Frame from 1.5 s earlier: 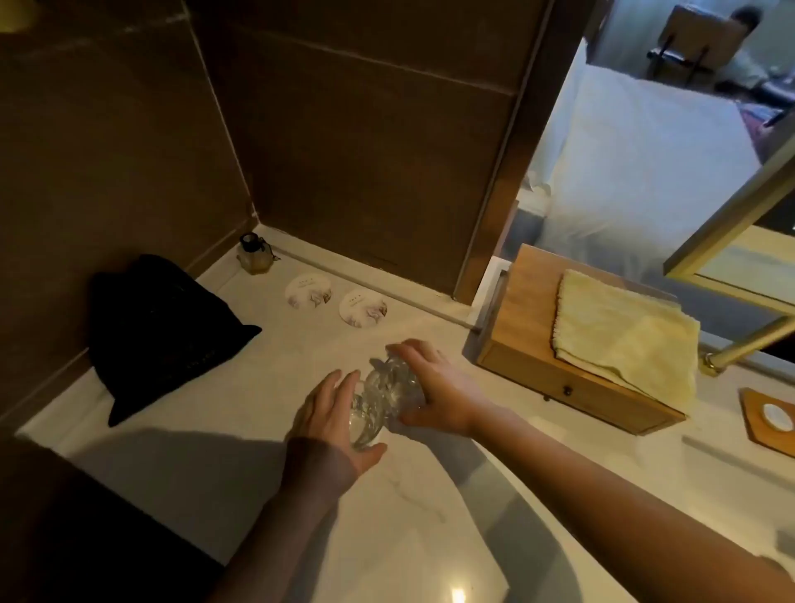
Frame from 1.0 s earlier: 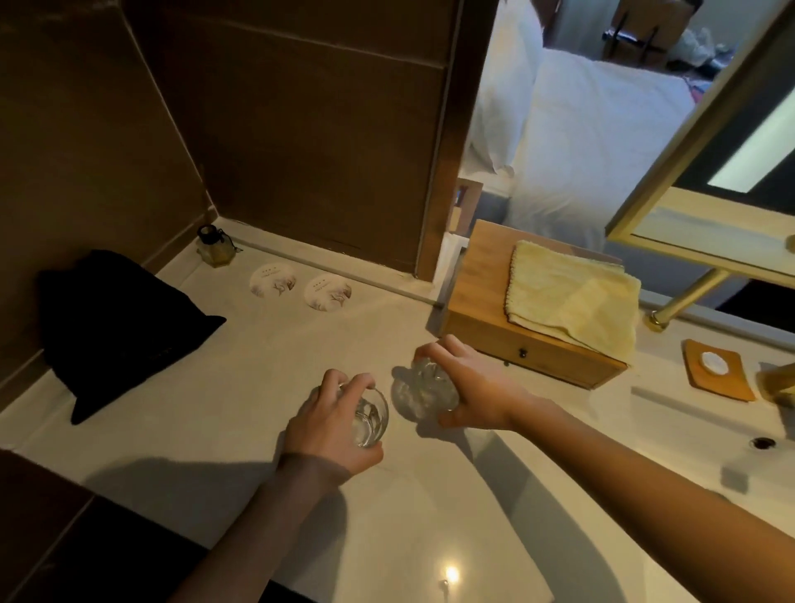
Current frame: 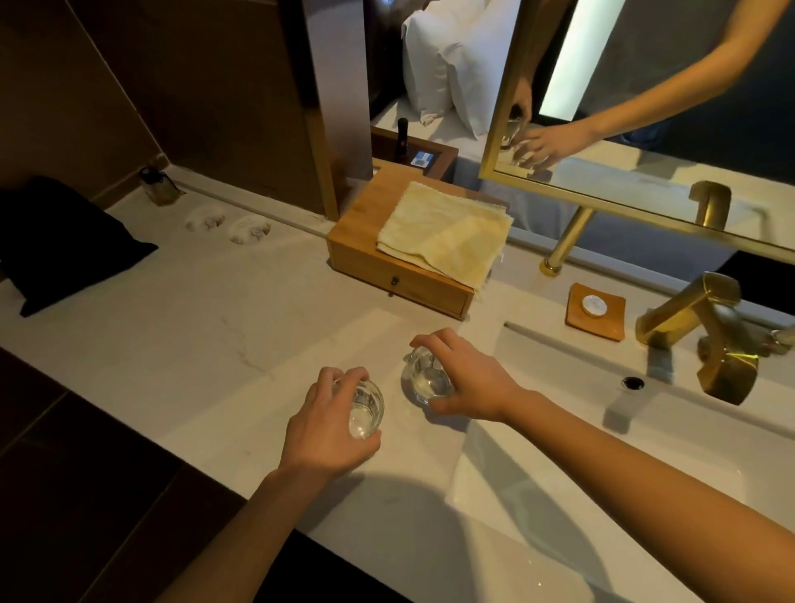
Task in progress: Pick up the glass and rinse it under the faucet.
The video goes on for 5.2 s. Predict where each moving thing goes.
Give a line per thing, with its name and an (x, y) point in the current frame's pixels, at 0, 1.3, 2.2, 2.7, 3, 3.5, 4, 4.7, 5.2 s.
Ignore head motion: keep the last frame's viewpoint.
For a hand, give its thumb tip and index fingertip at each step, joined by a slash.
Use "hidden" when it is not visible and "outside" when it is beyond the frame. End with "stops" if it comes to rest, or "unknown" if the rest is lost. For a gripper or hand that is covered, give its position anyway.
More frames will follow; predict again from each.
clear drinking glass: (430, 374) (594, 428) (685, 427) (677, 430) (667, 428) (658, 423) (667, 430) (651, 451) (670, 442)
left hand: (381, 429)/(368, 371) (586, 426)/(605, 434) (679, 416)/(695, 422) (682, 404)/(683, 421) (695, 430)/(701, 438) (681, 415)/(684, 427) (680, 404)/(674, 415) (653, 426)/(655, 447) (692, 448)/(687, 420)
right hand: (422, 411)/(411, 341) (584, 456)/(606, 410) (726, 350)/(722, 346) (699, 402)/(681, 408) (683, 406)/(640, 418) (673, 405)/(652, 414) (685, 393)/(654, 402) (635, 417)/(643, 428) (662, 425)/(626, 426)

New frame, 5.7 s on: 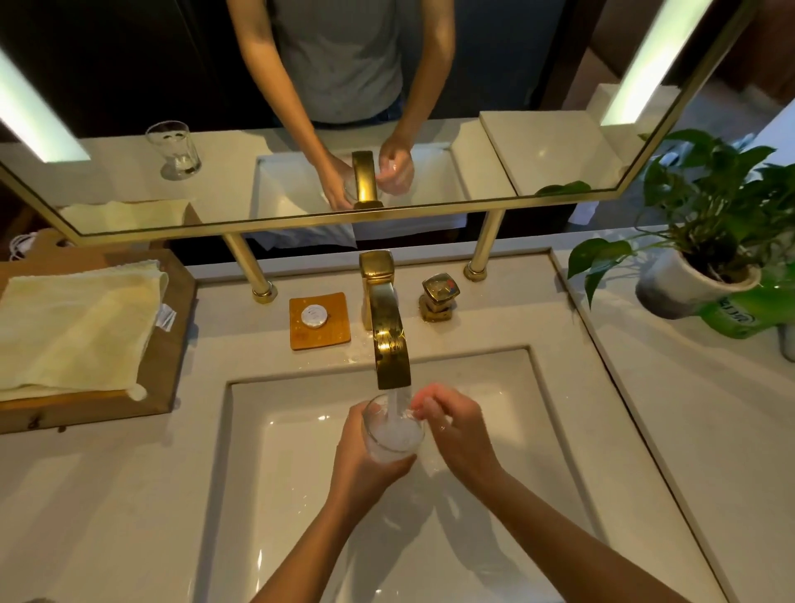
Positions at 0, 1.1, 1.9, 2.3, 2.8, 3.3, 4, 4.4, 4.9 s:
clear drinking glass: (393, 429) (400, 432) (390, 429) (387, 442) (384, 458) (378, 448) (389, 432) (398, 425) (385, 449)
left hand: (423, 444)/(395, 408) (413, 446)/(391, 423) (412, 459)/(387, 413) (408, 429)/(397, 416) (384, 417)/(406, 442) (356, 422)/(369, 438) (412, 454)/(431, 437) (426, 440)/(434, 443) (397, 475)/(391, 480)
right hand: (421, 392)/(411, 409) (376, 447)/(385, 463) (379, 464)/(370, 463) (392, 400)/(393, 436) (375, 417)/(382, 423) (368, 420)/(366, 425) (409, 401)/(393, 425) (419, 408)/(394, 429) (413, 433)/(385, 451)

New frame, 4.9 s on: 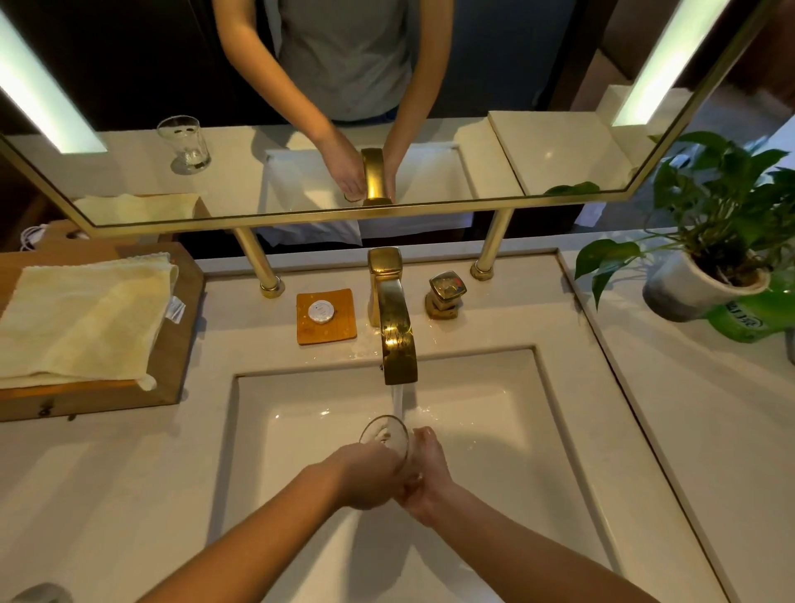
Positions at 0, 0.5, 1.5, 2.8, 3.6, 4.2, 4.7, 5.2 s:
clear drinking glass: (389, 445) (390, 444) (420, 423) (416, 438) (457, 439) (530, 342) (549, 302) (561, 289)
left hand: (401, 471)/(395, 476) (419, 456)/(406, 470) (427, 421)/(429, 430) (403, 417)/(426, 428) (427, 446)/(444, 442) (551, 365)/(557, 368) (580, 317)/(585, 318) (592, 305)/(595, 293)
right hand: (418, 430)/(389, 447) (415, 440)/(386, 455) (425, 364)/(417, 358) (397, 443)/(394, 403) (459, 474)/(459, 417) (523, 366)/(544, 334) (548, 323)/(564, 295) (563, 310)/(583, 288)

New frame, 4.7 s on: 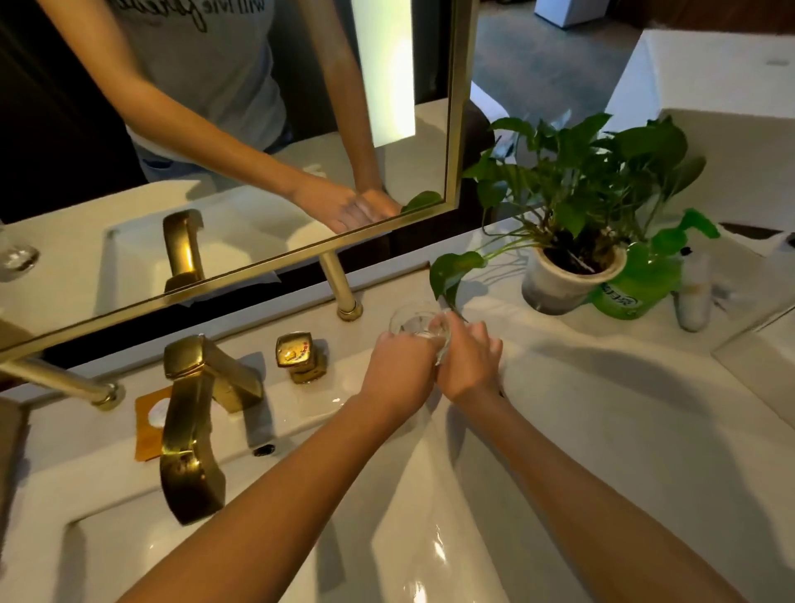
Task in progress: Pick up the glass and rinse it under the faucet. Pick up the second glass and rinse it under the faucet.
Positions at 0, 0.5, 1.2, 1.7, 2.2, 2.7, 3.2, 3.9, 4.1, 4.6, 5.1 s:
clear drinking glass: (419, 331) (433, 310) stops
clear drinking glass: outside outside outside outside outside outside outside (199, 592) (244, 554) (287, 495) (292, 498)
gold faucet handle: (298, 356) (298, 356) (298, 356) (298, 356) (298, 356) (298, 356) (298, 356) (298, 356) (298, 356) (298, 356) (283, 364)
left hand: (438, 350)/(448, 347) (454, 329)/(458, 312) (437, 421)/(422, 358) outside/(293, 527) outside outside outside outside outside (215, 547)/(249, 526) (231, 524)/(255, 522)
right hand: (425, 353)/(434, 318) (442, 331)/(460, 300) (461, 383)/(461, 343) (345, 571)/(347, 490) outside outside outside outside outside (257, 494)/(267, 463) (278, 354)/(261, 358)

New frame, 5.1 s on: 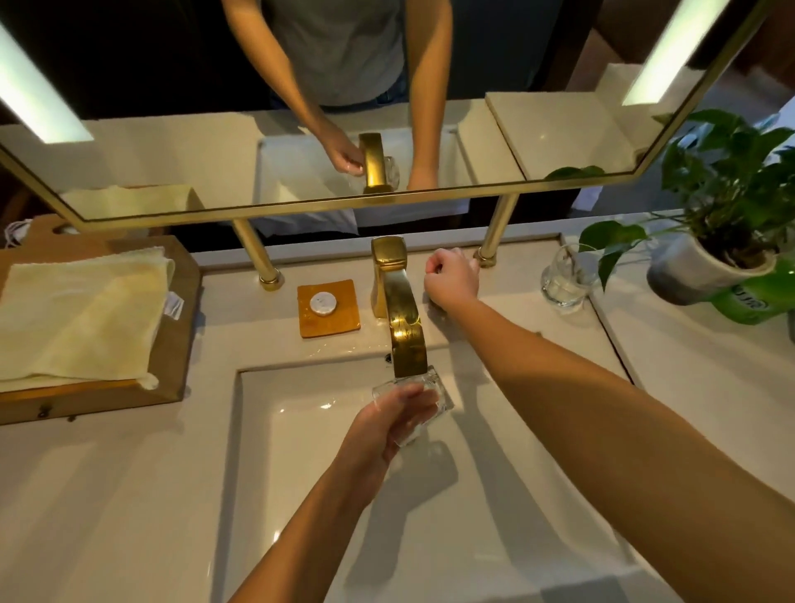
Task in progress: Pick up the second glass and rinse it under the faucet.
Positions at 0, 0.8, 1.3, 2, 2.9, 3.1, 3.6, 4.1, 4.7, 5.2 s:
clear drinking glass: (412, 403) (402, 407) (395, 400) (402, 400) (403, 406) (405, 404) (407, 405) (407, 410) (405, 425) (395, 418)
left hand: (416, 391)/(434, 395) (390, 379)/(411, 396) (395, 384)/(407, 394) (398, 379)/(408, 392) (439, 433)/(400, 377) (437, 430)/(399, 376) (426, 413)/(403, 384) (428, 435)/(398, 399) (402, 407)/(412, 418) (385, 387)/(408, 399)
right hand: (433, 277)/(423, 275) (393, 388)/(400, 377) (403, 361)/(390, 384) (411, 361)/(399, 384) (401, 390)/(379, 418) (435, 369)/(425, 378) (375, 419)/(384, 414) (370, 415)/(390, 434) (396, 386)/(402, 404) (402, 369)/(396, 388)

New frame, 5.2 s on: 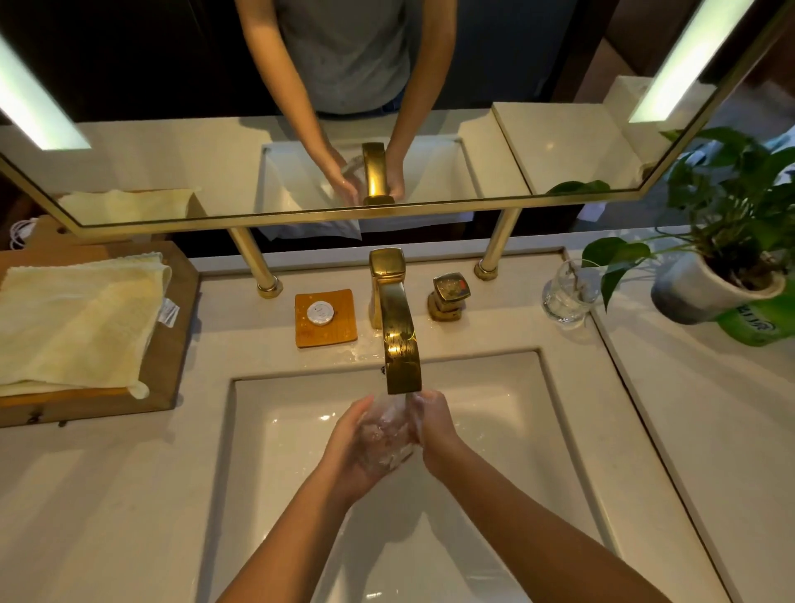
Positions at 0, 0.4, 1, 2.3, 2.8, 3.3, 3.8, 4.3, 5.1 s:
clear drinking glass: (389, 433) (394, 433) (412, 416) (414, 419) (420, 425) (420, 437) (449, 457) (479, 459) (513, 327)
left hand: (379, 401)/(403, 414) (387, 407)/(399, 421) (449, 452)/(440, 426) (426, 418)/(438, 428) (403, 409)/(426, 418) (402, 422)/(418, 430) (427, 450)/(447, 456) (452, 456)/(474, 459) (528, 347)/(531, 345)
right hand: (397, 383)/(390, 402) (374, 421)/(381, 400) (426, 398)/(393, 416) (434, 364)/(422, 361) (454, 299)/(424, 276) (438, 356)/(428, 322) (449, 509)/(420, 439) (474, 494)/(453, 425) (505, 354)/(525, 304)

